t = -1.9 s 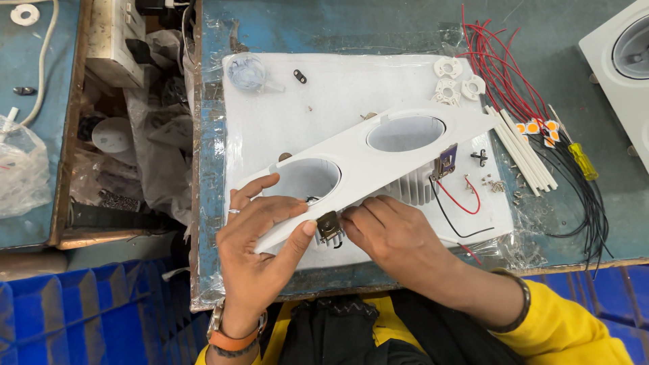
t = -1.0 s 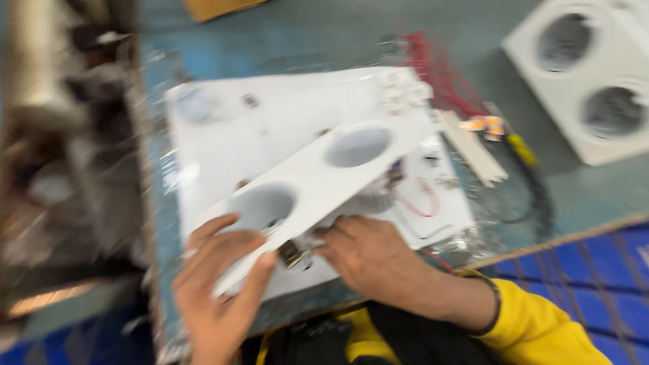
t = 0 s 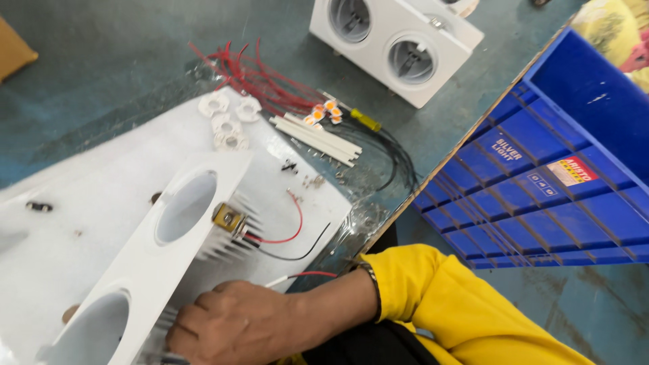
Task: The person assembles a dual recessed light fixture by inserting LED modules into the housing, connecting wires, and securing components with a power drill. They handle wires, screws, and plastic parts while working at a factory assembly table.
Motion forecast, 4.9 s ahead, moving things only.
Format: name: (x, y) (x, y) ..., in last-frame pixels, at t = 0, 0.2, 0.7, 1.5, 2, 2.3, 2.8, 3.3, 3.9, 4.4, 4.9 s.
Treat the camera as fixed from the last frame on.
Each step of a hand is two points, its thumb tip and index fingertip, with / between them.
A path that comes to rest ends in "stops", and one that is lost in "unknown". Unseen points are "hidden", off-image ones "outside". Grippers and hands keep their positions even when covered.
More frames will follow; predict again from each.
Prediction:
white dual recessed light fixture: (152, 266) (153, 271) (176, 272) (213, 289) (188, 279) (158, 269) (177, 286) (169, 302) (176, 287) (195, 275) (195, 295)
white insulating wire sleeve: (276, 282) (275, 285) hidden hidden hidden hidden (262, 334) (242, 357) (242, 357) (242, 357) (234, 353)
left hand: (130, 358)/(123, 340) (132, 359)/(126, 337) outside/(145, 349) outside outside (128, 306)/(115, 297) (146, 302)/(114, 259) (196, 195)/(164, 213) (189, 188)/(167, 207) (194, 180)/(177, 193) (156, 203)/(138, 207)
right hand: (197, 345)/(199, 332) (194, 346)/(199, 333) (208, 341)/(187, 328) (244, 337)/(229, 328) unknown

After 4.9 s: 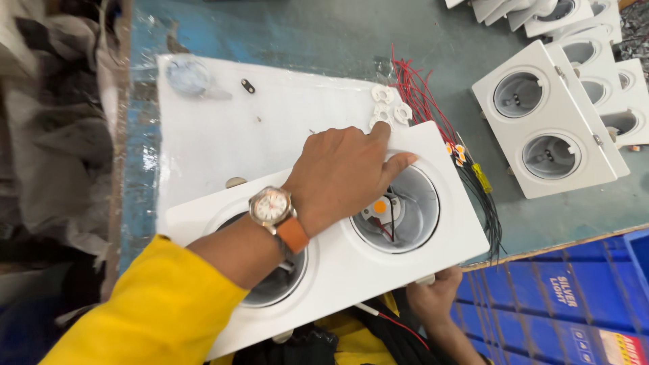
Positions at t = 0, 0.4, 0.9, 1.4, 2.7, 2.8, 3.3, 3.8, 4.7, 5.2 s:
white dual recessed light fixture: (330, 238) (327, 250) (327, 253) (345, 206) (335, 169) stops
white insulating wire sleeve: (366, 308) (368, 301) (372, 292) (375, 283) (375, 227) stops
left hand: (410, 159)/(372, 150) (408, 163)/(367, 157) (405, 168)/(366, 161) (414, 146)/(384, 132) (470, 270)/(464, 269) (473, 268)/(467, 267) (451, 231)/(450, 229) (456, 242)/(457, 238) (464, 253)/(462, 253) (465, 254)/(463, 252)
right hand: (406, 263)/(405, 257) (402, 275)/(414, 260) (412, 304)/(421, 278) (422, 260)/(411, 264) (448, 140)/(449, 139) (448, 137)/(453, 137) (485, 266)/(488, 252) (487, 268)/(497, 257) (485, 261)/(496, 251) (484, 263)/(495, 255)

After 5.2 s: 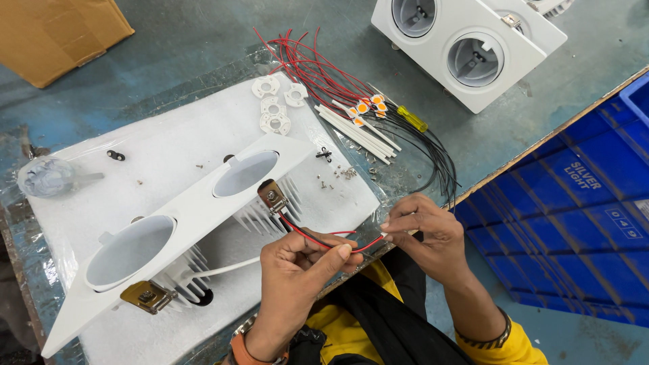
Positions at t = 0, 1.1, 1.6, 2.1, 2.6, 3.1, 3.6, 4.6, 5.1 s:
white dual recessed light fixture: (193, 218) (193, 218) (193, 218) (207, 223) (197, 224) (202, 218) (203, 225) (208, 235) (211, 236)
white insulating wire sleeve: (400, 234) (426, 214) (419, 211) (342, 216) (324, 263) (324, 263) (339, 219) (357, 199) (339, 213)
left hand: (343, 247)/(346, 242) (373, 276)/(373, 263) (301, 225)/(304, 215) (216, 251)/(204, 208) (192, 249)/(196, 215) (188, 259)/(188, 224) (193, 260)/(202, 225) (206, 277)/(216, 234) (216, 279)/(222, 239)
right hand: (384, 236)/(385, 227) (372, 214)/(374, 205) (351, 226)/(351, 217) (289, 231)/(292, 223) (304, 248)/(305, 186) (268, 238)/(273, 180) (340, 247)/(340, 226) (316, 211)/(315, 196) (318, 214)/(318, 199)

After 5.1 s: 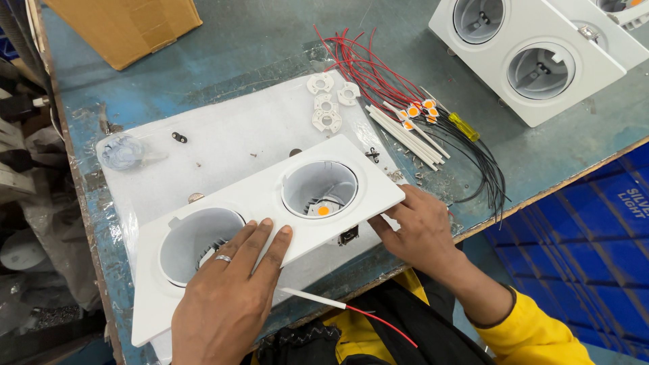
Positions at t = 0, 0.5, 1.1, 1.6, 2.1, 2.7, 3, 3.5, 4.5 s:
white dual recessed light fixture: (266, 225) (266, 224) (273, 243) (290, 255) (294, 255) (280, 229) (281, 240) (286, 235) (266, 231)
white insulating wire sleeve: (313, 298) (313, 298) (328, 315) (322, 315) (314, 312) (305, 309) (307, 309) stops
white insulating wire sleeve: (393, 217) (409, 211) hidden hidden hidden hidden hidden hidden (416, 270)
left hand: (273, 267)/(282, 229) (273, 266)/(283, 227) (305, 306)/(300, 266) (322, 205)/(314, 158) (311, 205)/(310, 157) (315, 193)/(338, 156) (325, 202)/(345, 180) (325, 192)/(340, 181) (342, 227)/(335, 229)
right hand: (372, 216)/(374, 201) (368, 220)/(367, 207) (382, 237)/(371, 219) (389, 244)/(389, 231) (401, 227)/(394, 218) (387, 248)/(385, 227) (386, 257)/(387, 241) (389, 249)/(383, 243) (424, 276)/(415, 279)

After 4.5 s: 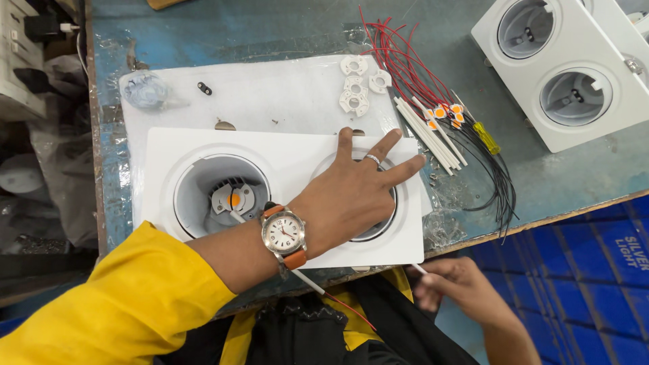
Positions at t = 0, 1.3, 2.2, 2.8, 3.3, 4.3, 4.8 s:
white dual recessed light fixture: (287, 198) (294, 227) (270, 218) (273, 217) (270, 216) stops
left hand: (366, 209)/(358, 209) (235, 280)/(219, 226) (223, 284)/(207, 232) (215, 284)/(211, 250) (233, 295)/(211, 242) (230, 287)/(209, 240) (236, 286)/(211, 246)
right hand: (424, 276)/(415, 278) (309, 213)/(277, 188) (244, 216)/(230, 213) (254, 209)/(233, 214) (241, 206)/(226, 208) (263, 209)/(239, 225) (256, 205)/(232, 216)

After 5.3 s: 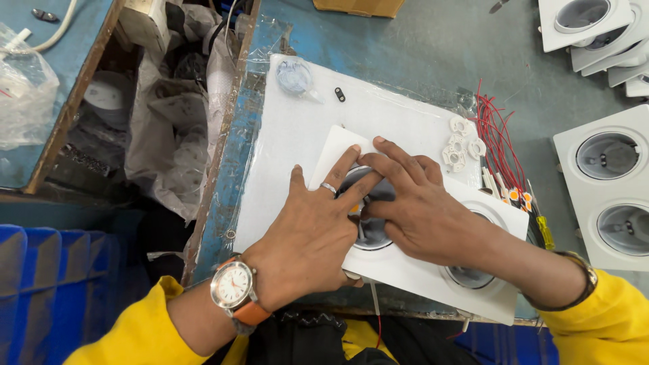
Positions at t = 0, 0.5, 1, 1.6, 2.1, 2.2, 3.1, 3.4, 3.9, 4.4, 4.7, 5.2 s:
white dual recessed light fixture: (416, 229) (417, 230) (418, 231) (419, 228) (420, 226) (420, 226) (422, 229) (426, 232) (438, 234) (421, 239) (428, 229) (432, 214)
white insulating wire sleeve: (374, 299) (374, 299) (374, 299) (374, 299) (374, 299) (374, 299) (374, 299) (374, 299) (374, 299) (376, 314) (378, 305) hidden
left hand: (352, 281)/(334, 244) (356, 276)/(339, 241) (357, 282)/(338, 245) (363, 280)/(351, 227) (359, 281)/(345, 229) (356, 279)/(344, 238) (339, 268)/(343, 248) (340, 271)/(341, 250) (356, 268)/(347, 244) (329, 272)/(337, 253) (338, 276)/(357, 240) (445, 320)/(440, 269)
right hand: (392, 226)/(368, 218) (396, 222)/(377, 207) (401, 227)/(373, 206) (382, 237)/(379, 222) (391, 233)/(381, 226) (391, 233)/(378, 227) (394, 240)/(380, 233) (410, 238)/(383, 230) (393, 264)/(379, 239) (518, 239)/(514, 220) (511, 257)/(499, 235) (486, 279)/(476, 249)

